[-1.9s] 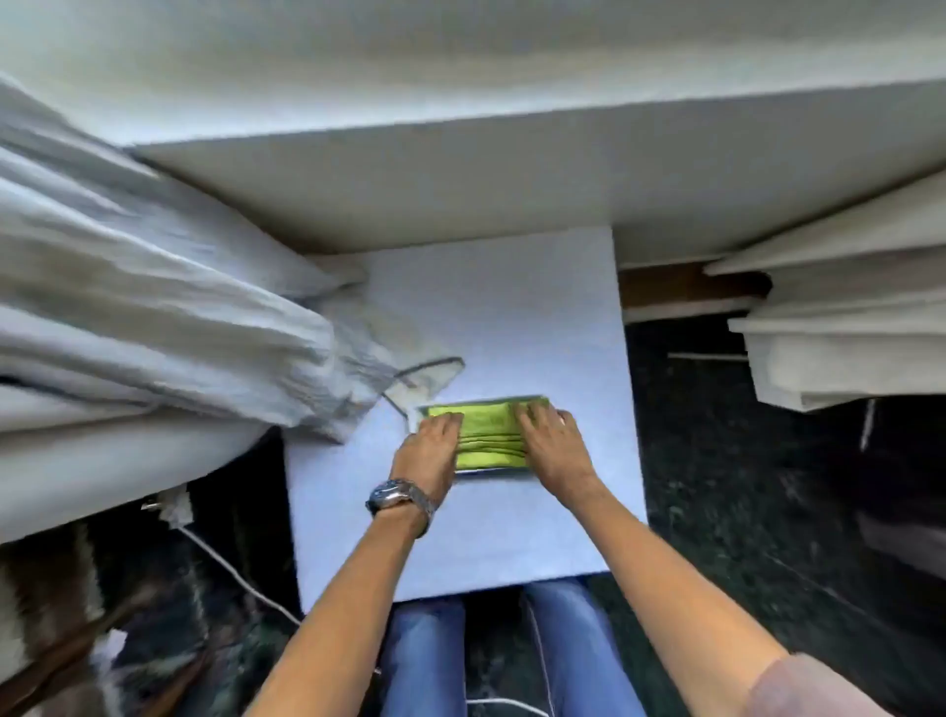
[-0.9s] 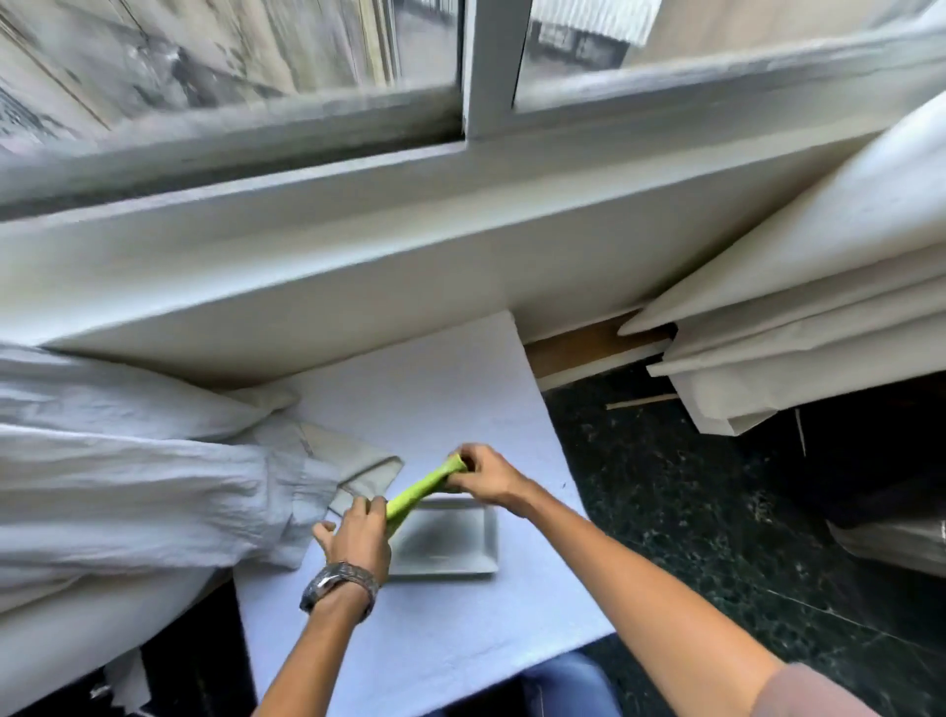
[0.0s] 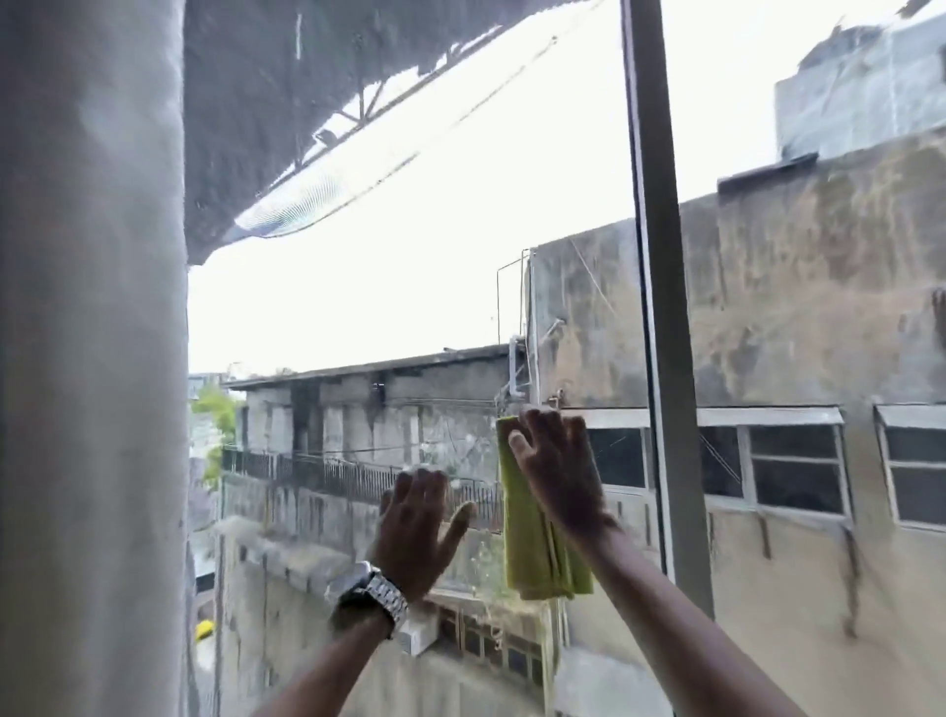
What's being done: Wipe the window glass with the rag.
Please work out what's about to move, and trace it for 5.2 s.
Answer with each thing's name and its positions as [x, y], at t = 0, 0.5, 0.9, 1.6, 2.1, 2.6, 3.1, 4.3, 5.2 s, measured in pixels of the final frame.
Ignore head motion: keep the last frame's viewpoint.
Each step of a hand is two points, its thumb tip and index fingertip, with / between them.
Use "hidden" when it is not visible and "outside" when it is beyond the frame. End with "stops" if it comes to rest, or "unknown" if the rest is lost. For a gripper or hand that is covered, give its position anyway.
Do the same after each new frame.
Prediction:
folded green rag: [541, 507] [546, 423] [496, 504] [463, 526] [448, 415] [435, 536] [445, 604] [508, 395] [562, 366]
left hand: [469, 504]/[448, 469] [366, 439]/[360, 397] [357, 444]/[353, 401] [354, 446]/[351, 404] [339, 441]/[321, 402] [335, 442]/[320, 402] [333, 441]/[321, 401] [338, 442]/[325, 403] [352, 457]/[338, 417]
right hand: [526, 472]/[524, 444] [493, 389]/[543, 346] [431, 509]/[453, 443] [396, 547]/[428, 465] [365, 421]/[417, 356] [369, 535]/[406, 468] [375, 618]/[406, 541] [477, 368]/[493, 330] [531, 335]/[553, 295]

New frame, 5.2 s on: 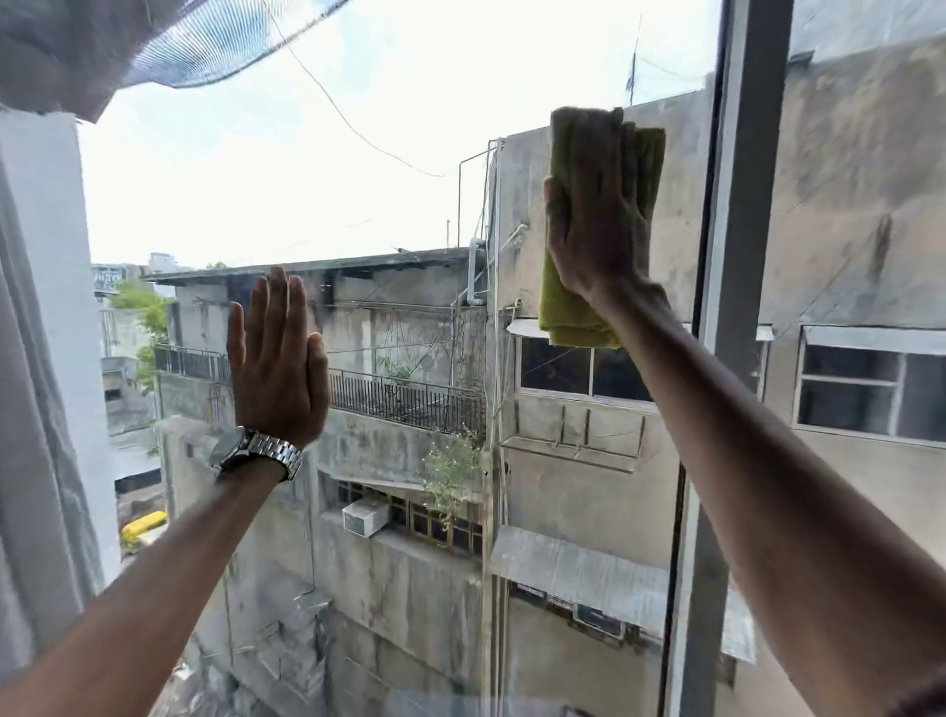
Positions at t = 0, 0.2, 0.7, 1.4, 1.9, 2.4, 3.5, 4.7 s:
folded green rag: [599, 226] [569, 413] [631, 293] [482, 472] [432, 191] [402, 469] [483, 255] [394, 337]
left hand: [311, 337]/[287, 281] [309, 336]/[285, 280] [307, 335]/[284, 281] [305, 337]/[285, 281] [218, 335]/[186, 282] [210, 341]/[191, 287] [221, 342]/[186, 290] [278, 371]/[247, 334]
right hand: [563, 179]/[599, 121] [528, 374]/[560, 320] [584, 244]/[628, 197] [422, 454]/[437, 395] [372, 157]/[387, 98] [341, 476]/[313, 430] [432, 211]/[445, 147] [333, 319]/[363, 254]

